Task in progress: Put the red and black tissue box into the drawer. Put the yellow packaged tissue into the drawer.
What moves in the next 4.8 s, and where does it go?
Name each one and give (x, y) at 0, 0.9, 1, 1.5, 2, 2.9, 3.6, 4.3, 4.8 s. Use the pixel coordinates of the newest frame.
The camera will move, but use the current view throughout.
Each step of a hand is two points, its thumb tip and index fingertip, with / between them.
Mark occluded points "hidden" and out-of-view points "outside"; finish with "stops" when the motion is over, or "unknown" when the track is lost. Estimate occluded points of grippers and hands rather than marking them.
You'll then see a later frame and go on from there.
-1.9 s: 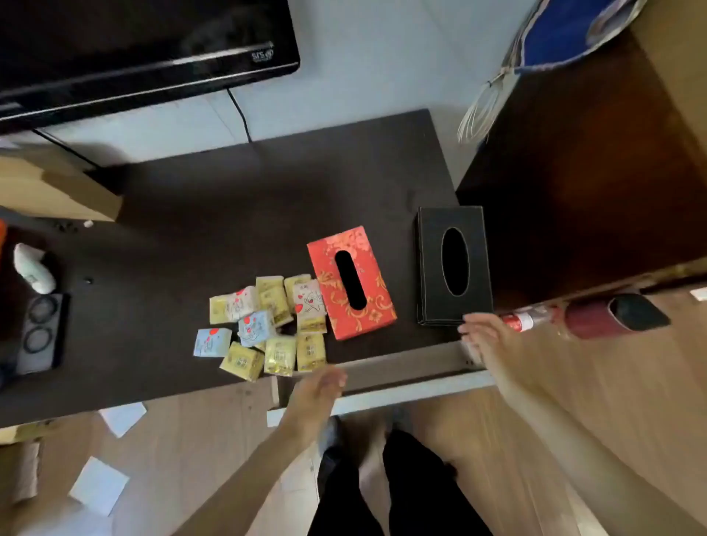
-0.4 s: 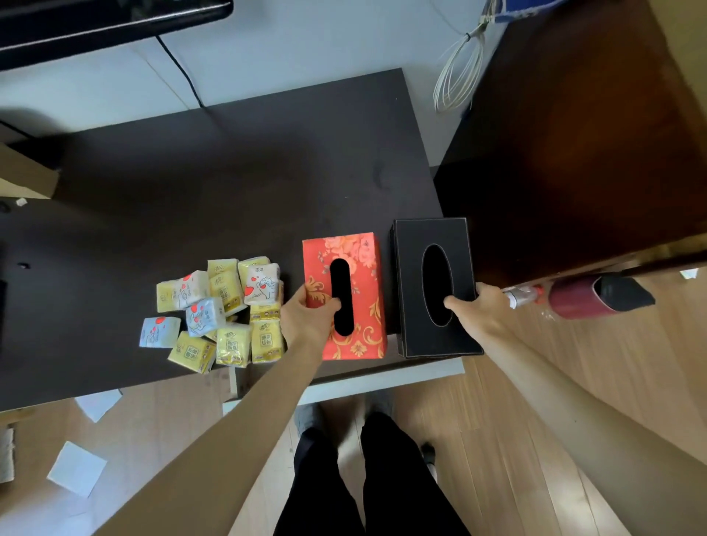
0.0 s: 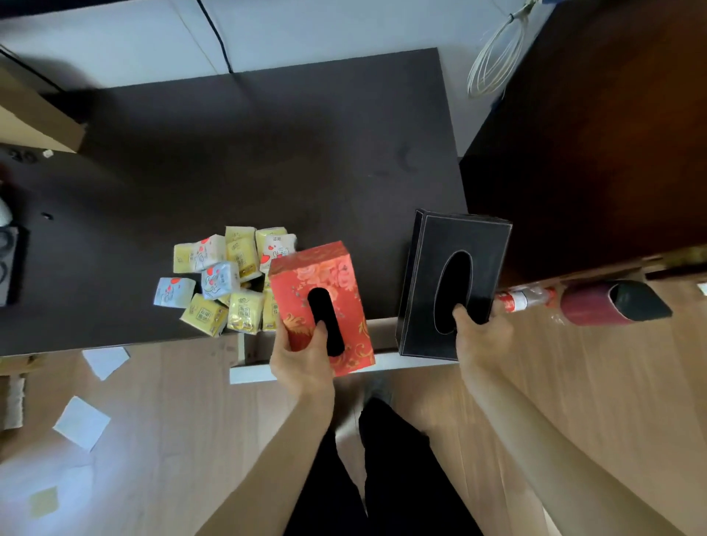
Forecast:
red floral tissue box: (323, 312) (338, 408) (338, 415) (329, 406) (324, 400) (364, 394) (367, 417) (365, 419) (367, 423)
black tissue box: (454, 287) (428, 402) (428, 405) (404, 391) (390, 383) (425, 378) (425, 395) (427, 401) (414, 399)
left hand: (321, 320)/(294, 310) (336, 415)/(311, 391) (334, 426)/(307, 405) (322, 409)/(303, 393) (317, 400)/(298, 388) (357, 384)/(328, 337) (360, 409)/(339, 363) (360, 408)/(333, 365) (267, 316)/(279, 304)
right hand: (460, 307)/(468, 301) (436, 411)/(453, 390) (438, 428)/(454, 407) (414, 404)/(430, 390) (400, 396)/(416, 384) (437, 380)/(446, 337) (444, 405)/(444, 364) (430, 366)/(422, 337) (325, 286)/(316, 273)

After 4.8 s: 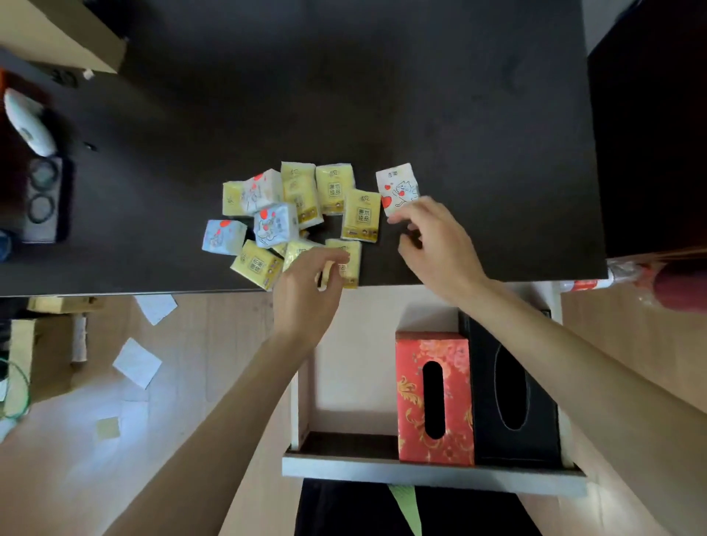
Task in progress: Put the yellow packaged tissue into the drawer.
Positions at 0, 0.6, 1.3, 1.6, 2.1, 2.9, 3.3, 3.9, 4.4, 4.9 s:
yellow tissue pack: (345, 262) (349, 270) (332, 355) (343, 335) (347, 330) (348, 335) (349, 338) (342, 347) stops
yellow tissue pack: (361, 216) (383, 216) (372, 352) (366, 335) (370, 333) (372, 353) (371, 355) (354, 379) stops
yellow tissue pack: (257, 265) (257, 265) (257, 265) (257, 265) (257, 265) (257, 265) (257, 265) (257, 265) (269, 275) (289, 314)
yellow tissue pack: (300, 253) (300, 253) (300, 253) (300, 253) (300, 253) (300, 253) (300, 253) (300, 253) (328, 273) (360, 338)
left hand: (333, 270)/(347, 256) (345, 290)/(355, 254) (333, 375)/(338, 322) (335, 355)/(340, 317) (352, 348)/(343, 302) (350, 352)/(349, 318) (354, 354)/(352, 318) (269, 311)/(265, 299) (278, 295)/(266, 294) (297, 327)/(284, 327)
right hand: (403, 238)/(393, 221) (388, 245)/(397, 208) (370, 375)/(374, 323) (378, 346)/(366, 311) (369, 354)/(370, 288) (381, 350)/(365, 314) (377, 353)/(364, 311) (330, 327)/(331, 304) (319, 312)/(324, 282) (355, 367)/(357, 346)

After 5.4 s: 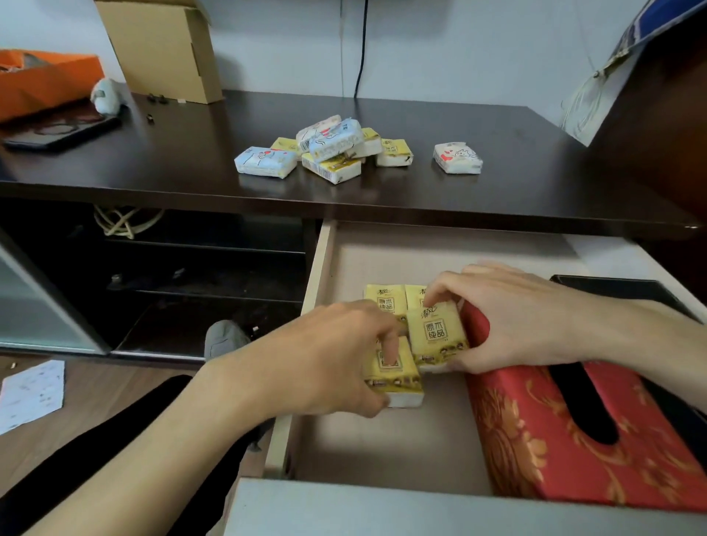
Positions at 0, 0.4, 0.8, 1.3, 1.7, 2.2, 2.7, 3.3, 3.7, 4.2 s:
yellow tissue pack: (420, 296) (420, 296) (428, 311) stops
yellow tissue pack: (437, 335) (442, 373) (444, 375) (445, 369) stops
yellow tissue pack: (393, 152) (393, 152) (393, 152) (393, 152) (393, 152) (393, 152) (433, 173) (468, 186) (466, 189) (465, 191)
yellow tissue pack: (367, 141) (367, 141) (367, 141) (367, 141) (367, 141) (367, 141) (367, 141) (378, 155) (386, 165) (396, 163)
blue cartoon tissue pack: (335, 139) (335, 139) (335, 139) (335, 139) (335, 139) (345, 136) (402, 176) (416, 188) stops
left hand: (390, 406)/(391, 360) (396, 411)/(388, 360) (386, 374)/(394, 296) (395, 366)/(399, 323) (408, 333)/(403, 297) (339, 148)/(332, 112) (391, 176)/(399, 165) (394, 138)/(376, 136) (394, 166)/(388, 158) (395, 175)/(396, 150)
right hand: (440, 374)/(426, 308) (432, 392)/(421, 331) (437, 388)/(440, 323) (432, 367)/(451, 317) (412, 317)/(428, 297) (415, 173)/(401, 153) (453, 186)/(451, 193) (455, 194)/(459, 173) (454, 195)/(459, 173) (463, 207)/(459, 172)

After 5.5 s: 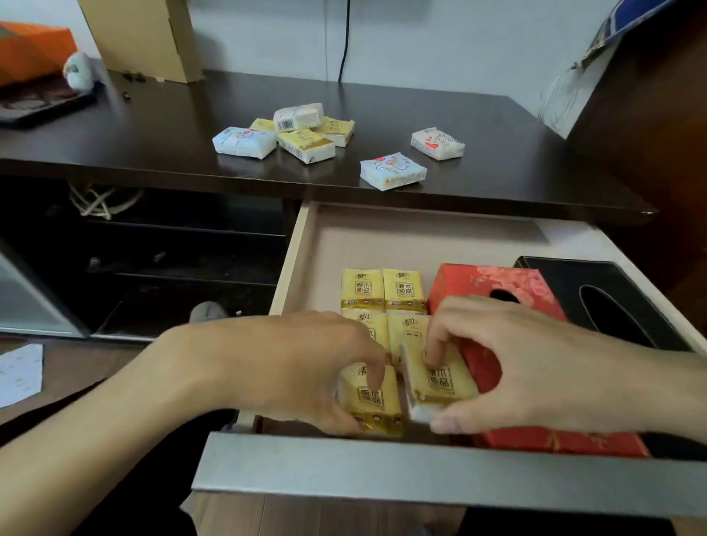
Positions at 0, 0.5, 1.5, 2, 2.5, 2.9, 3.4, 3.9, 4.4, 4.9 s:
yellow tissue pack: (437, 379) (425, 412) (417, 411) (419, 416) stops
yellow tissue pack: (370, 398) (367, 412) (363, 411) stops
yellow tissue pack: (306, 145) (306, 145) (306, 145) (306, 145) (306, 145) (306, 145) (319, 145) (316, 159) (366, 227) (366, 280)
yellow tissue pack: (336, 130) (336, 130) (336, 130) (336, 130) (336, 130) (336, 130) (336, 130) (344, 136) (412, 175) (408, 282)
left hand: (369, 432)/(384, 385) (369, 438)/(382, 406) (365, 412)/(367, 396) (373, 291)/(370, 268) (369, 282)/(374, 290) (349, 227)/(356, 232) (319, 156)/(308, 160) (324, 168)/(310, 161) (365, 256)/(377, 213) (360, 311)/(380, 267)
right hand: (433, 413)/(418, 347) (414, 417)/(430, 397) (400, 423)/(382, 400) (408, 282)/(395, 274) (409, 282)/(399, 287) (409, 230)/(390, 227) (350, 128)/(343, 111) (342, 152)/(354, 145) (404, 203)/(417, 171) (410, 307)/(404, 264)

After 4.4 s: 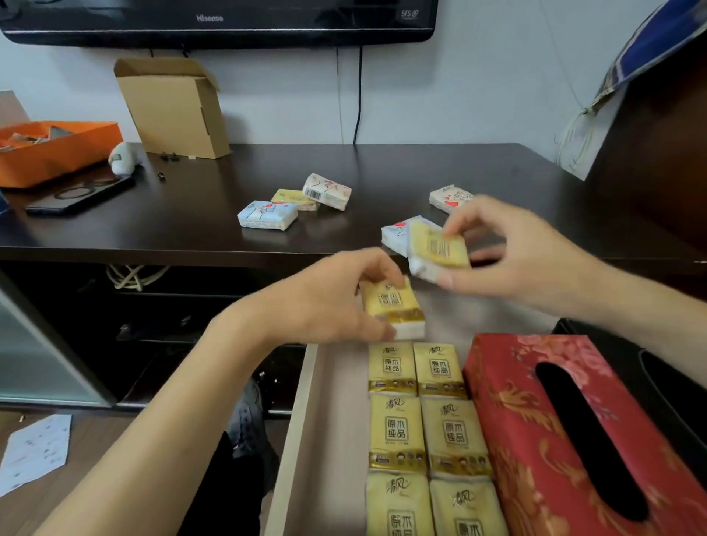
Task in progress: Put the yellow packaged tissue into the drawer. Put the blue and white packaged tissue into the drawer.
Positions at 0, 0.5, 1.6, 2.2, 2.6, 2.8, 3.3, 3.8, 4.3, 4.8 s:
yellow tissue pack: (393, 306) (395, 356) stops
yellow tissue pack: (439, 251) (441, 355) stops
blue cartoon tissue pack: (267, 214) (267, 214) (300, 221) (356, 244) (388, 366) (408, 399) (404, 425) stops
blue cartoon tissue pack: (402, 234) (402, 234) (402, 234) (406, 230) (458, 373) (470, 410) (461, 430) stops
white cartoon tissue pack: (451, 199) (451, 199) (451, 199) (451, 199) (451, 199) (451, 199) (451, 199) (451, 199) (450, 199) (427, 217)
white cartoon tissue pack: (327, 191) (327, 191) (327, 191) (327, 191) (327, 191) (327, 191) (327, 191) (327, 191) (327, 191) (397, 217)
left hand: (394, 335)/(403, 287) (391, 390)/(409, 337) (303, 231)/(295, 221) (366, 260)/(356, 239) (391, 399)/(375, 355) (414, 440)/(401, 385) (407, 462)/(389, 423) (409, 369)/(385, 370) (351, 212)/(339, 178) (402, 228)/(383, 227)
right hand: (432, 280)/(443, 243) (445, 384)/(434, 332) (389, 242)/(407, 242) (414, 258)/(412, 227) (458, 418)/(457, 356) (470, 453)/(463, 397) (453, 464)/(458, 420) (446, 316)/(444, 324) (449, 219)/(458, 198) (424, 223)/(430, 227)

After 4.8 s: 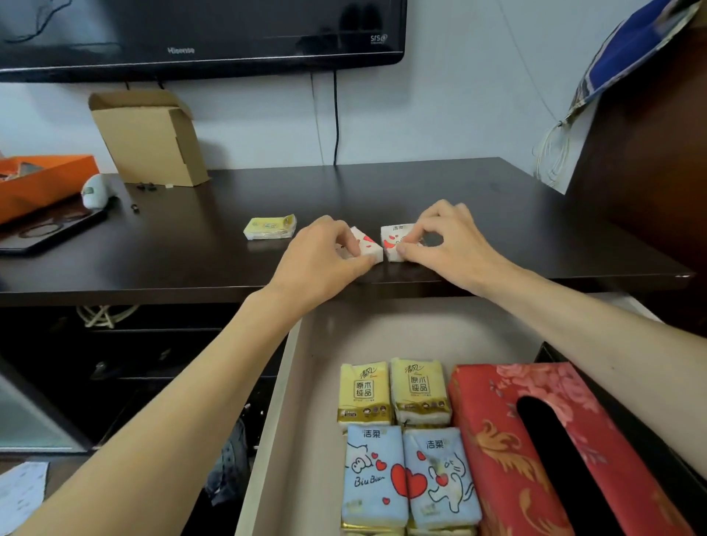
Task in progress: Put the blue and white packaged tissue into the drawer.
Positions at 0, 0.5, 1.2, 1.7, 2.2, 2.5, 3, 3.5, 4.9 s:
yellow tissue pack: (271, 227) (271, 227) (271, 227) (271, 227) (271, 227) (271, 227) (279, 232) (366, 275) (420, 390)
white cartoon tissue pack: (401, 241) (401, 252) hidden hidden outside stops
white cartoon tissue pack: (366, 245) (347, 255) hidden hidden hidden outside stops
left hand: (374, 255)/(355, 255) (361, 274)/(322, 206) unknown
right hand: (398, 247)/(406, 251) (392, 267)/(408, 252) unknown

